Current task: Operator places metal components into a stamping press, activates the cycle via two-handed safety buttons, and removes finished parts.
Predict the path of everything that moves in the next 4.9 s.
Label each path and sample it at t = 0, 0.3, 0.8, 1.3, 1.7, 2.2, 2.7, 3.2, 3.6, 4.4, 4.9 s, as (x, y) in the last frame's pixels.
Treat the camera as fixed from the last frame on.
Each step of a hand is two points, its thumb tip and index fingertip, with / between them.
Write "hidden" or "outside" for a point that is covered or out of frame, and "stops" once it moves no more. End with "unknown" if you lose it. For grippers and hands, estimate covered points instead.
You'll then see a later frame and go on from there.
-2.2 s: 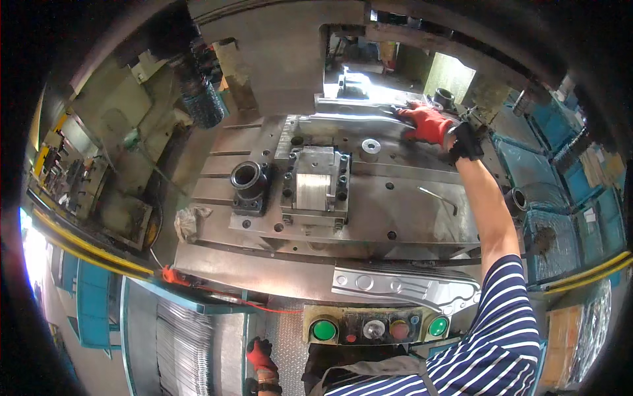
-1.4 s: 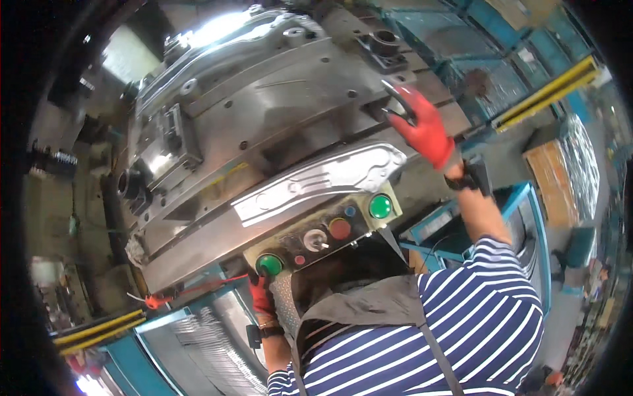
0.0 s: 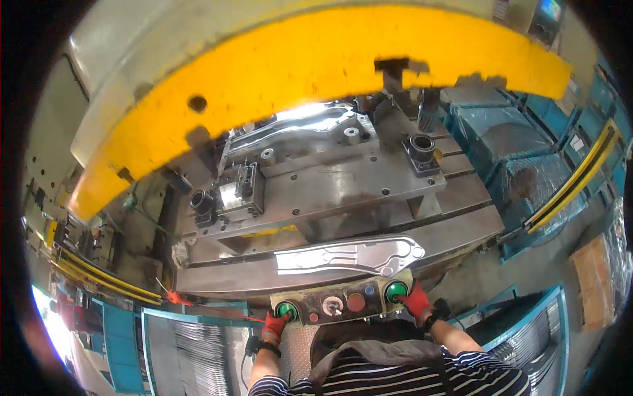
long stamped metal bracket: (351, 256) (351, 256) (351, 256) (349, 255) (379, 190) (377, 154) (377, 154) (375, 151) (386, 173) (379, 160) (384, 157)
left hand: (289, 315)/(275, 309) (290, 316)/(276, 308) (289, 317)/(275, 311) (305, 307)/(282, 287) (404, 277)/(377, 219) (413, 218)/(382, 187) (409, 210)/(379, 179) (408, 207)/(381, 177) (408, 278)/(392, 235) (406, 234)/(385, 189) (423, 231)/(394, 189)
right hand: (398, 295)/(407, 279) (398, 295)/(406, 278) (402, 290)/(411, 270) (351, 272)/(337, 249) (377, 203)/(373, 190) (381, 155)/(371, 150) (383, 148)/(378, 156) (379, 149)/(370, 153) (393, 195)/(383, 194) (378, 149)/(377, 152) (375, 151)/(383, 143)

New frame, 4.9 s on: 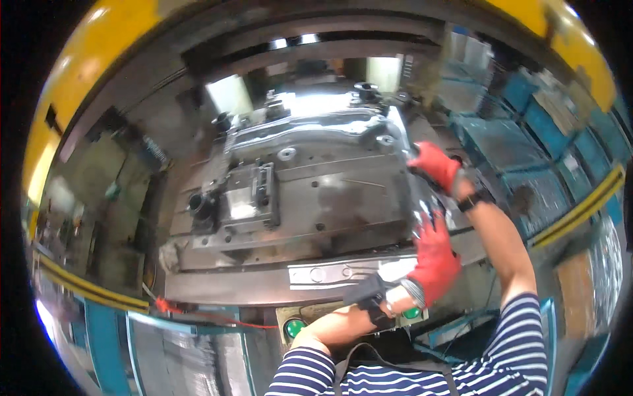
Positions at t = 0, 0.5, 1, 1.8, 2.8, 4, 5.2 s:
long stamped metal bracket: (413, 170) (412, 163) (398, 241) (359, 268) stops
left hand: (455, 254)/(431, 209) (449, 250)/(430, 209) (381, 321)/(367, 292) (335, 294)/(317, 266) (258, 318)/(227, 309) (278, 335)/(274, 323) (269, 322)/(279, 319)
right hand: (405, 163)/(412, 154) (406, 162)/(411, 152) (418, 273)/(409, 240) (366, 240)/(360, 215) (290, 116)/(299, 96) (479, 219)/(484, 210) (475, 177)/(469, 172)

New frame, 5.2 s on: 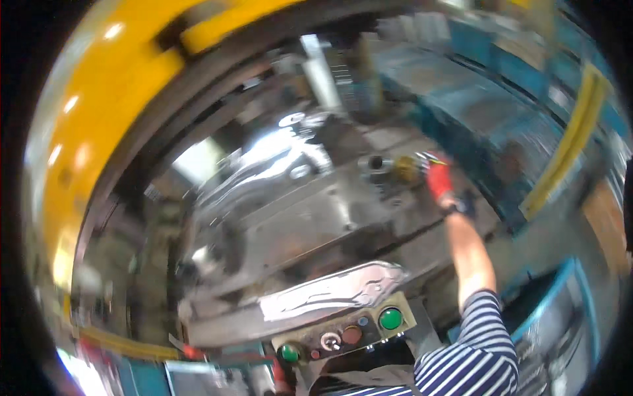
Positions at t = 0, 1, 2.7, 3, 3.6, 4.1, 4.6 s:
thin yellow-green oil brush: (427, 161) (247, 188) (431, 166) (418, 174) hidden hidden hidden
left hand: (274, 351)/(285, 346) (286, 379)/(294, 379) (282, 341)/(286, 342) (278, 351)/(281, 351) (298, 353)/(288, 346) (299, 351)/(285, 346) (301, 350)/(293, 346)
right hand: (427, 164)/(422, 160) (235, 193)/(232, 186) (424, 160)/(425, 157) (414, 180)/(416, 177) (409, 317)/(411, 303) (403, 315)/(412, 304) (406, 310)/(414, 310)

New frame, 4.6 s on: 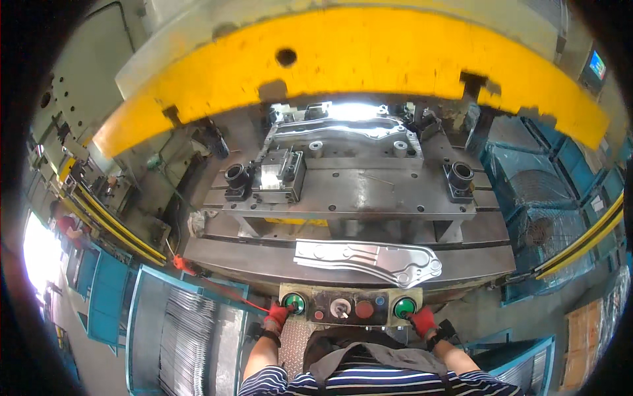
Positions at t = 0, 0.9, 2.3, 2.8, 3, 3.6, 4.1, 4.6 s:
long stamped metal bracket: (370, 259) (370, 259) (369, 263) (420, 185) (423, 171) (419, 180) (424, 179) (421, 184)
left hand: (294, 309)/(286, 301) (292, 307)/(284, 301) (316, 285)/(296, 261) (444, 262)/(426, 202) (444, 244)/(425, 197) (435, 255)/(418, 215) (445, 243)/(423, 201) (441, 249)/(420, 207)
right hand: (406, 312)/(413, 315) (412, 315)/(419, 315) (367, 273)/(356, 250) (432, 161)/(417, 167) (428, 154)/(416, 152) (424, 159)/(413, 165) (425, 159)/(413, 161) (421, 167)/(411, 167)

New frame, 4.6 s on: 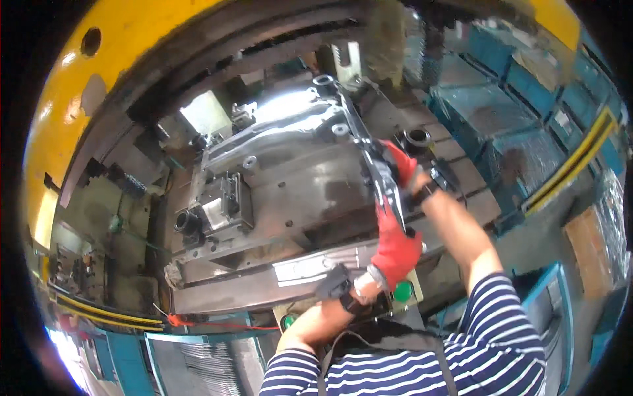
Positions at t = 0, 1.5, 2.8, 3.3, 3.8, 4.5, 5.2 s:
long stamped metal bracket: (376, 163) (287, 253) (258, 257) (260, 254) (266, 253) (258, 258) (262, 246)
thin yellow-green oil brush: hidden (453, 133) (418, 85) (397, 84) (397, 85) (402, 85) (425, 83)
left hand: (419, 230)/(381, 193) (310, 255)/(304, 248) (289, 246)/(269, 240) (304, 241)/(270, 234) (312, 237)/(281, 230) (300, 247)/(275, 233) (301, 237)/(275, 229)
right hand: (370, 146)/(358, 149) (437, 140)/(435, 138) (402, 89)/(400, 83) (384, 89)/(385, 86) (386, 89)/(384, 87) (386, 90)/(386, 84) (405, 84)/(397, 86)

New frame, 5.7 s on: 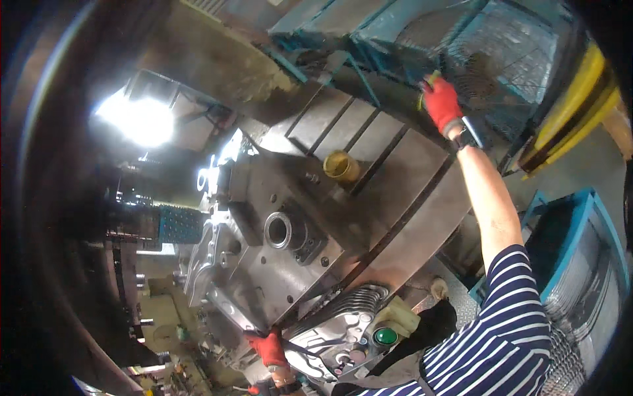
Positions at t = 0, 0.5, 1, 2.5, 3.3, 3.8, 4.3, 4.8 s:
long stamped metal bracket: (259, 334) (266, 330) (268, 352) (424, 185) (389, 277) stops
thin yellow-green oil brush: (428, 87) (350, 153) (362, 177) hidden hidden hidden hidden hidden
left hand: (275, 327)/(247, 331) (276, 326)/(251, 327) (258, 366)/(263, 351) (305, 391)/(303, 386) (296, 368)/(297, 367) (310, 376)/(310, 371) (330, 362)/(327, 356) (329, 362)/(323, 357)
right hand: (415, 74)/(419, 74) (353, 149)/(354, 141) (430, 208)/(421, 193) (418, 207)/(434, 187) (200, 271)/(179, 246) (199, 261)/(197, 239) (408, 292)/(411, 275) (402, 307)/(402, 290)

